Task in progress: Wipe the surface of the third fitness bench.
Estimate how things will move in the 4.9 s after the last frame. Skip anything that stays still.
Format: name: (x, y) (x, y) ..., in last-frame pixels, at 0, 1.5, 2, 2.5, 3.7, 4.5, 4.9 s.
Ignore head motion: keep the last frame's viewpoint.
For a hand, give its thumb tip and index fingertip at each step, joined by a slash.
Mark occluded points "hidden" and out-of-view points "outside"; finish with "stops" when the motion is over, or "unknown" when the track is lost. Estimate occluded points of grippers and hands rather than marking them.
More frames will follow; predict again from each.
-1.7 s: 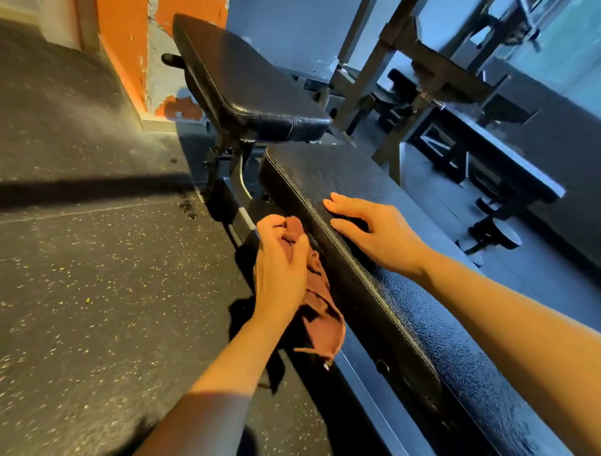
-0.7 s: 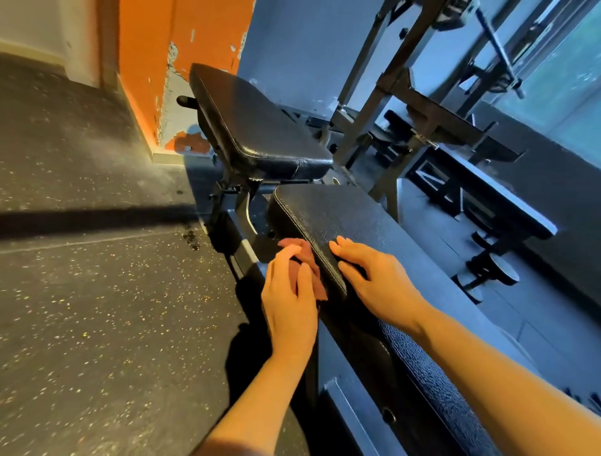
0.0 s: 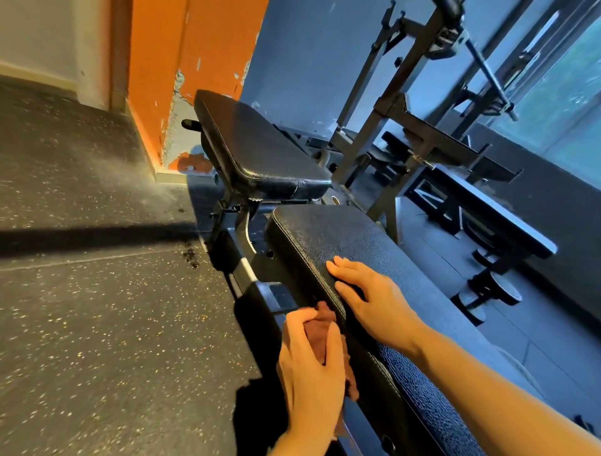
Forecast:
reddish-brown cleaning cloth: (327, 340) (380, 383) (394, 440) (396, 435) (401, 438) outside outside
left hand: (332, 322)/(321, 314) (399, 379)/(391, 366) (406, 439)/(402, 422) (411, 430)/(410, 410) (410, 432)/(402, 397) outside outside
right hand: (335, 282)/(325, 258) (371, 323)/(355, 293) (374, 326)/(359, 296) (430, 407)/(412, 357) outside/(511, 444) outside/(523, 441) outside/(524, 441)

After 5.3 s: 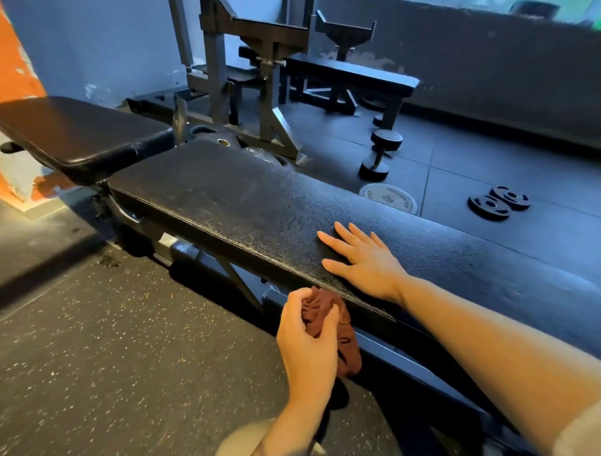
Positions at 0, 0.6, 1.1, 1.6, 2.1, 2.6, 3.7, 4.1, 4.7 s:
reddish-brown cleaning cloth: (331, 324) (317, 309) (347, 311) (375, 340) (368, 335) (434, 364) (441, 384) (461, 398) (557, 421)
left hand: (328, 308)/(318, 295) (318, 296)/(303, 285) (358, 303)/(346, 289) (372, 330)/(356, 313) (362, 324)/(349, 311) (441, 362)/(438, 344) (413, 337)/(426, 308) (415, 337)/(426, 308) (485, 416)/(525, 369)
right hand: (324, 261)/(318, 232) (367, 265)/(356, 239) (368, 266)/(356, 239) (377, 280)/(365, 251) (427, 296)/(418, 264) (427, 296)/(420, 263) (459, 370)/(457, 362) (481, 382)/(476, 374) (567, 438)/(558, 420)

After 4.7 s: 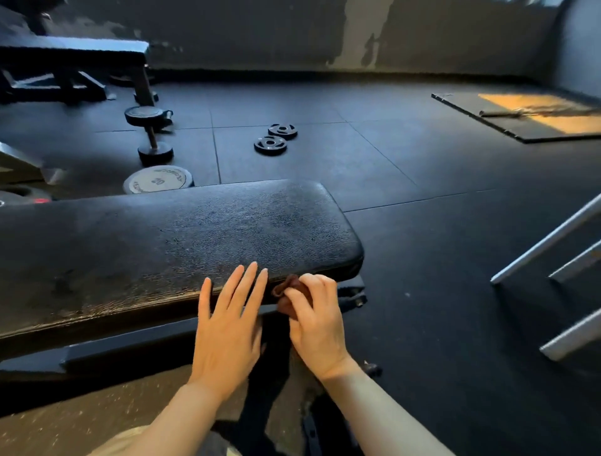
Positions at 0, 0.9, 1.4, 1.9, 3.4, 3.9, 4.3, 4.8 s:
reddish-brown cleaning cloth: (289, 291) (323, 310) (308, 319) (217, 309) outside outside outside outside
left hand: (253, 322)/(260, 272) (252, 312)/(254, 269) (250, 320)/(253, 268) (150, 351)/(129, 290) outside outside outside outside
right hand: (296, 298)/(290, 290) (335, 288)/(334, 279) (326, 307)/(330, 288) (210, 315)/(213, 306) (18, 249)/(1, 240) outside outside outside

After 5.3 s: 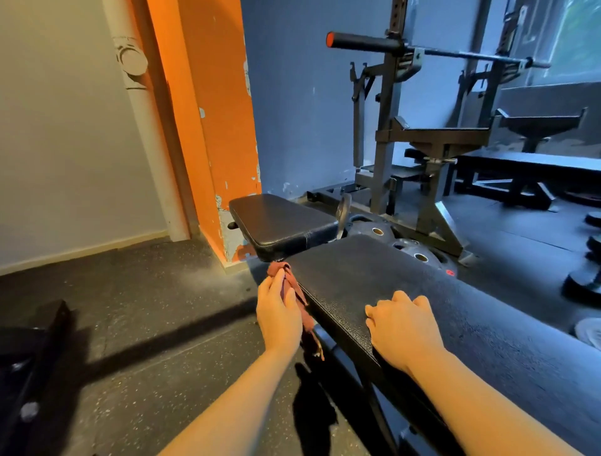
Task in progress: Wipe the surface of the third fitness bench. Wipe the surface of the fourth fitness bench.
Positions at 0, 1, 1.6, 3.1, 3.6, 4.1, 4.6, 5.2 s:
reddish-brown cleaning cloth: (293, 291) (391, 403) (450, 452) hidden hidden hidden hidden hidden
left hand: (286, 289)/(282, 269) (407, 420)/(391, 378) (446, 432)/(438, 380) unknown
right hand: (369, 315)/(369, 320) (443, 373)/(402, 350) (489, 434)/(442, 388) unknown

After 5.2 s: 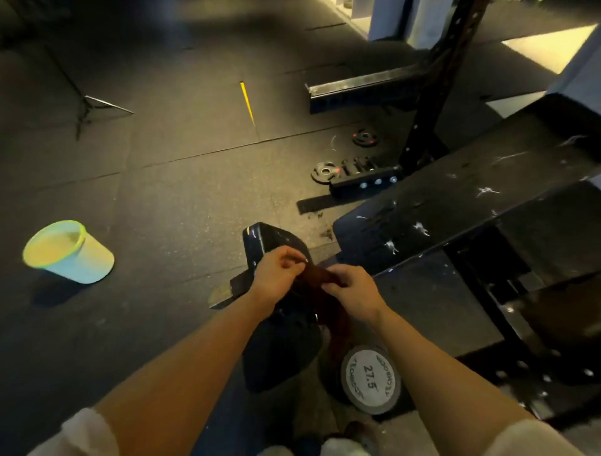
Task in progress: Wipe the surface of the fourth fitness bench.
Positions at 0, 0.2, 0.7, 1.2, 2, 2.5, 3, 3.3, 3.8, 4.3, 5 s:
reddish-brown cleaning cloth: (319, 291) (314, 281) (266, 251) (251, 235) (247, 223) (248, 229) (247, 232) (251, 234) (256, 233) (254, 250) (253, 265)
left hand: (301, 265)/(304, 258) (271, 276)/(276, 272) (255, 264)/(250, 252) (263, 255)/(247, 243) (262, 253)/(243, 241) (262, 252)/(241, 241) (265, 255)/(245, 242) (263, 254)/(244, 242) (272, 267)/(250, 258) (273, 271)/(244, 269) (275, 274)/(249, 277)
right hand: (322, 288)/(317, 280) (316, 277)/(312, 269) (269, 249)/(265, 242) (257, 247)/(246, 235) (254, 227)/(239, 223) (260, 238)/(246, 239) (256, 232)/(246, 234) (260, 239)/(249, 241) (262, 233)/(249, 237) (265, 255)/(252, 260) (262, 272)/(249, 276)

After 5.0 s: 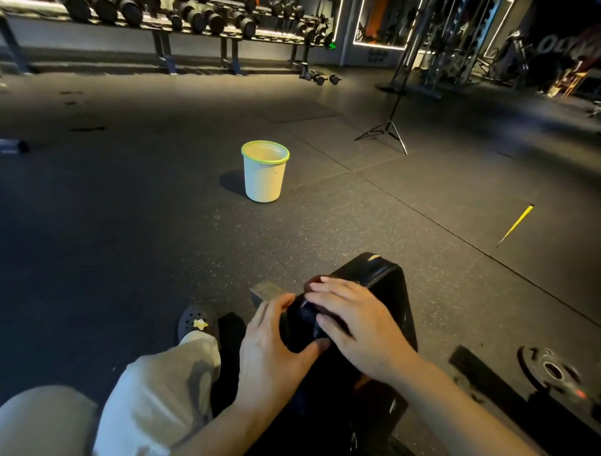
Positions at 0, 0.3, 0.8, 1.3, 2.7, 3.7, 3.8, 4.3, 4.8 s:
reddish-brown cleaning cloth: (321, 288) (307, 295) (351, 338) (349, 382) (357, 391) (289, 351) (279, 358) (311, 299) (328, 286)
left hand: (328, 342)/(298, 293) (324, 350)/(299, 298) (322, 354)/(291, 304) (321, 352)/(285, 299) (305, 344)/(288, 302) (295, 358)/(300, 343) (287, 367)/(288, 355) (309, 296)/(313, 278) (337, 285)/(344, 273)
right hand: (318, 311)/(300, 293) (307, 317)/(290, 301) (327, 289)/(312, 277) (307, 312)/(288, 297) (313, 324)/(281, 301) (327, 340)/(336, 304) (327, 344)/(336, 305) (339, 351)/(340, 310) (347, 344)/(350, 305)

